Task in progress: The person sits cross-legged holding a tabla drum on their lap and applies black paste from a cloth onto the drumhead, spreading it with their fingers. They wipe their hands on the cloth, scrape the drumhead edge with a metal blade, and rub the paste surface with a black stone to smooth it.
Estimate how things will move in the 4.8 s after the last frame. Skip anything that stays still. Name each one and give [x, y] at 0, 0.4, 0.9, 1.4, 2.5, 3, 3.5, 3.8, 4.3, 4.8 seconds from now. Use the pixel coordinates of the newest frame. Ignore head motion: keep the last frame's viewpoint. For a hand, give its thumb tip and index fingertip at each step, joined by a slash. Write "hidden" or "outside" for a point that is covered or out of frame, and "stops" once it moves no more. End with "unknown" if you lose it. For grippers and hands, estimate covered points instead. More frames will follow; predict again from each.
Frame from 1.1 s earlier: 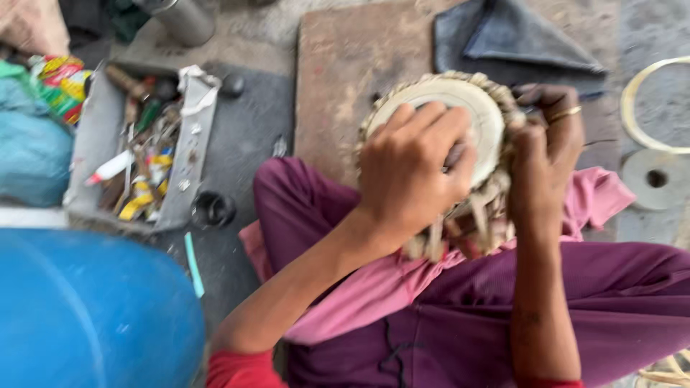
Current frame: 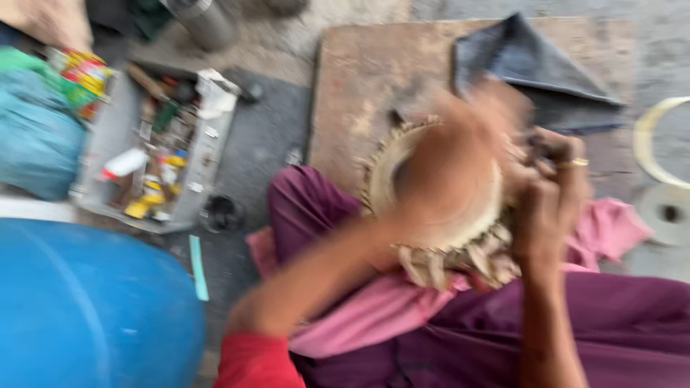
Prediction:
tabla drum: [442, 194] [439, 193] [446, 212] [447, 210] [451, 206] [447, 197] [468, 205] [470, 207] [491, 220] [501, 231]
left hand: [481, 59]/[470, 62] [561, 123]/[548, 115] [482, 76]/[473, 78] [507, 131]/[497, 132] [497, 119]/[489, 128] [515, 141]/[505, 153] [516, 135]/[507, 151] [530, 150]/[519, 167] [469, 122]/[463, 142] [525, 249]/[502, 258]
right hand: [528, 172]/[528, 154] [541, 183]/[529, 157] [551, 189]/[541, 181] [534, 185]/[533, 173] [566, 184]/[543, 180] [563, 190]/[548, 174] [583, 196]/[571, 198] [602, 203]/[582, 200] [602, 211]/[591, 206] [623, 237]/[623, 231]

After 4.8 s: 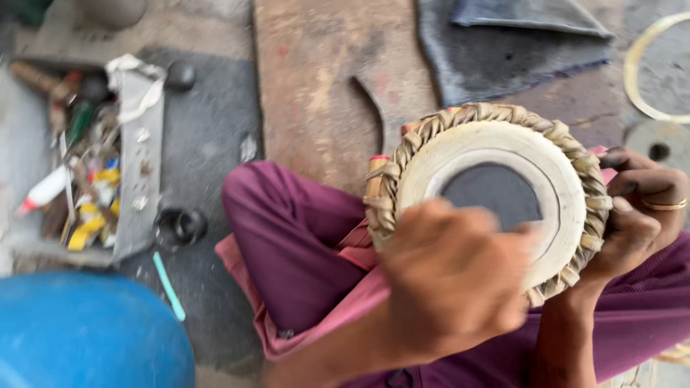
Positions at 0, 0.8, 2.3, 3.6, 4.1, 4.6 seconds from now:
tabla drum: [487, 205] [526, 211] [526, 211] [590, 204] [602, 201] [606, 190]
black polishing stone: hidden [502, 267] [585, 368] outside hidden hidden
left hand: [529, 267]/[499, 271] [499, 300]/[490, 229] [548, 352]/[564, 339] [613, 247]/[616, 178] [644, 230]/[642, 154] [640, 247]/[612, 156]
right hand: [623, 199]/[622, 192] [515, 290]/[551, 248] outside outside outside outside

